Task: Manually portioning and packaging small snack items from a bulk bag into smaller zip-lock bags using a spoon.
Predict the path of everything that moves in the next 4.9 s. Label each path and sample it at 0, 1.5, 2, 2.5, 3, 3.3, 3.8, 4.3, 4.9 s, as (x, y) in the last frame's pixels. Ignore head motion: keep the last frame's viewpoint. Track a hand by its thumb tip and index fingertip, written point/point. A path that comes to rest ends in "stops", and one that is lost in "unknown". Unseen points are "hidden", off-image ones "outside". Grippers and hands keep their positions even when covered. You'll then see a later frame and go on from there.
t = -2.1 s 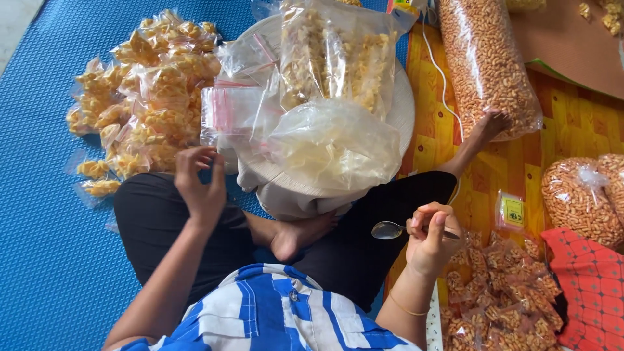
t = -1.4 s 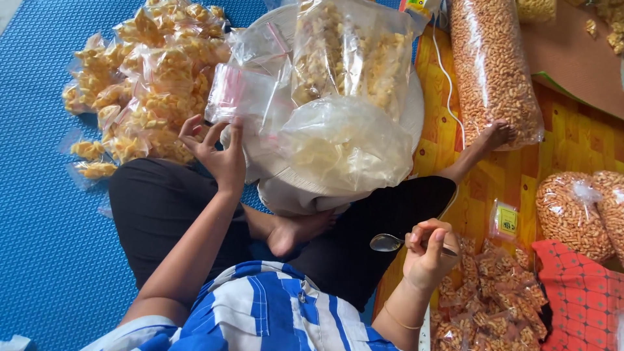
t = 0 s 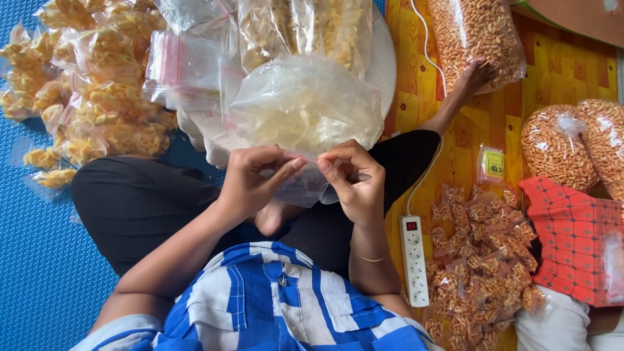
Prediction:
metal spoon: (349, 183) (331, 198) (339, 187) (339, 193) (336, 206) hidden hidden hidden hidden
small clear zip-lock bag: (300, 180) (296, 177) (305, 172) (311, 174) (314, 174) (315, 182) (320, 181) (306, 184) (314, 193)
left hand: (302, 162)/(302, 164) (302, 180)/(292, 180) (302, 176)/(290, 184) (310, 179)/(291, 190) (303, 162)/(313, 149) (326, 184)/(320, 158) (308, 197)/(308, 144) (291, 180)/(292, 136) (319, 198)/(328, 155)
right hand: (320, 161)/(321, 154) (301, 186)/(300, 183) (318, 169)/(317, 169) (326, 172)/(326, 165) (328, 179)/(318, 184) (325, 180)/(320, 182) (322, 189)/(327, 160) (332, 184)/(311, 171) (312, 194)/(322, 199)

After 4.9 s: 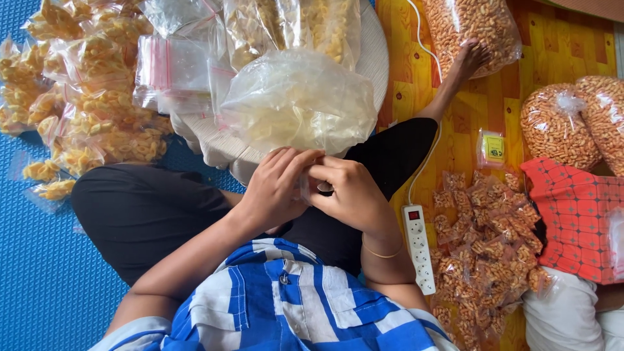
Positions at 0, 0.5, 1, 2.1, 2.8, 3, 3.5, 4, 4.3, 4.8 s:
metal spoon: hidden (372, 178) (371, 172) hidden hidden hidden hidden hidden hidden (336, 131)
small clear zip-lock bag: (307, 186) (306, 185) (301, 185) (287, 171) (288, 161) stops
left hand: (314, 190)/(319, 147) (312, 183)/(310, 161) (319, 187)/(314, 169) (310, 166)/(305, 157) (310, 156)/(304, 146) stops
right hand: (305, 188)/(315, 192) (303, 184)/(314, 184) (296, 187)/(308, 185) (312, 142)/(307, 124) (311, 130)/(309, 125) (310, 129)/(309, 123) (311, 135)/(311, 123) (303, 126)/(311, 146) (308, 142)/(307, 136) (325, 121)/(316, 130)

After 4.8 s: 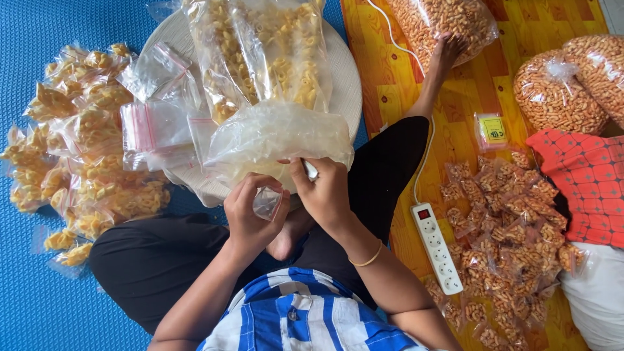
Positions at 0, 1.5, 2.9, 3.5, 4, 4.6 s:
metal spoon: (303, 165) (319, 215) (304, 165) (309, 164) (313, 163) (351, 209)
small clear zip-lock bag: (267, 203) (296, 216) (283, 213) (277, 212) (279, 213) (283, 218)
left hand: (285, 192)/(279, 188) (320, 215)/(312, 198) (303, 209)/(296, 200) (297, 212)/(288, 198) (300, 214)/(290, 197) (307, 211)/(294, 191)
right hand: (290, 159)/(283, 169) (309, 207)/(318, 226) (301, 185)/(299, 176) (266, 152)/(279, 165) (326, 165)/(314, 168) (380, 193)/(361, 218)

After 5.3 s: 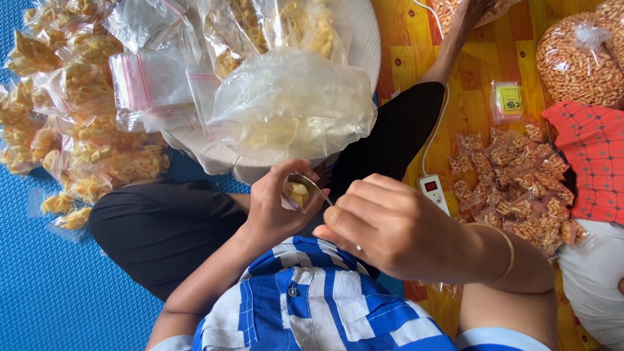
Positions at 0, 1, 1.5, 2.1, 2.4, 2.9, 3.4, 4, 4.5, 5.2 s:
metal spoon: (327, 199) (317, 208) (319, 212) (316, 128) (312, 129) (307, 130) (357, 149) (336, 178) (332, 203) (326, 134)
small clear zip-lock bag: (296, 194) (292, 192) (289, 191) (282, 186) (279, 186) (280, 186) (285, 184) (287, 180) (290, 187) (285, 182)
left hand: (323, 190)/(305, 162) (320, 192)/(294, 155) (308, 192)/(301, 166) (303, 186)/(298, 169) (299, 188)/(293, 169) (300, 191)/(292, 165) (307, 188)/(297, 161) (313, 178)/(295, 145) (310, 191)/(287, 141) (307, 186)/(266, 138)
right hand: (317, 233)/(334, 226) (315, 250)/(311, 222) (328, 271)/(312, 237) (316, 145)/(310, 137) (281, 118)/(286, 115) (290, 129)/(289, 125) (391, 154)/(364, 158) (377, 237)/(352, 210) (342, 260)/(341, 227) (317, 155)/(313, 141)

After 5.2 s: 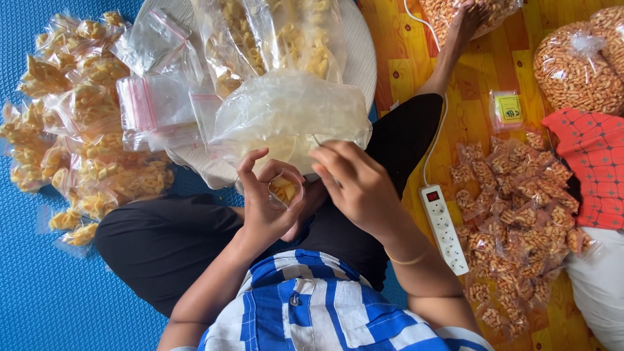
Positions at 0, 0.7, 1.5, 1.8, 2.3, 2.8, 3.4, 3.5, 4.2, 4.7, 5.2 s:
metal spoon: (318, 143) (331, 153) (345, 163) (343, 189) (339, 203) (367, 202) (336, 218) (333, 220) (342, 198) (325, 206) (323, 204)
small clear zip-lock bag: (283, 191) (282, 191) (287, 192) (289, 190) (283, 188) (286, 191) (303, 218) (308, 218) (319, 184) (295, 196) (290, 192)
left hand: (305, 194)/(263, 149) (304, 195)/(261, 153) (305, 193)/(264, 151) (311, 187)/(264, 142) (307, 187)/(263, 144) (309, 189)/(276, 140) (301, 198)/(300, 148) (302, 196)/(299, 147) (297, 207)/(298, 205) (303, 195)/(303, 180) (285, 180)/(291, 179)
right hand: (310, 164)/(306, 151) (278, 136)/(296, 156) (374, 171)/(357, 178) (374, 216)/(357, 214) (369, 245)/(348, 227) (431, 262)/(397, 245) (311, 197)/(304, 185) (311, 190)/(303, 186) (346, 166)/(341, 174) (314, 181)/(310, 183) (303, 176)/(303, 175)

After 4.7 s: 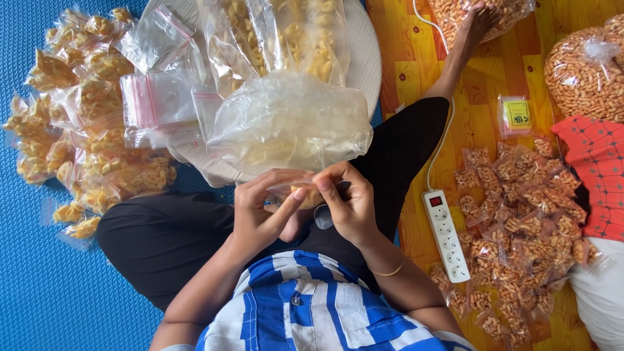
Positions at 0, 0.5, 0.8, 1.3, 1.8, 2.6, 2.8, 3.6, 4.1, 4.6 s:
metal spoon: (331, 205) (329, 202) (324, 205) (360, 211) (404, 222) (389, 215) (395, 217) (338, 213) (372, 213) hidden
small clear zip-lock bag: (300, 194) (294, 189) (288, 194) (206, 220) (36, 119) (11, 118) stops
small clear zip-lock bag: (206, 117) (206, 117) (206, 117) (206, 117) (206, 117) (206, 117) (198, 141) (220, 201) (270, 175) (279, 182)
left hand: (308, 193)/(309, 178) (291, 178)/(297, 177) (290, 181)/(295, 171) (180, 209)/(194, 212) (16, 111)/(22, 113) (196, 129)/(188, 132) (214, 138)/(215, 136) (267, 205)/(226, 193) (265, 203)/(254, 207) (288, 197)/(297, 195)
right hand: (320, 180)/(316, 182) (309, 175)/(309, 174) (301, 177)/(302, 174) (349, 191)/(347, 188) (424, 208)/(414, 212) (408, 197)/(397, 202) (417, 197)/(403, 203) (304, 223)/(304, 197) (336, 187)/(339, 183) (295, 195)/(300, 193)

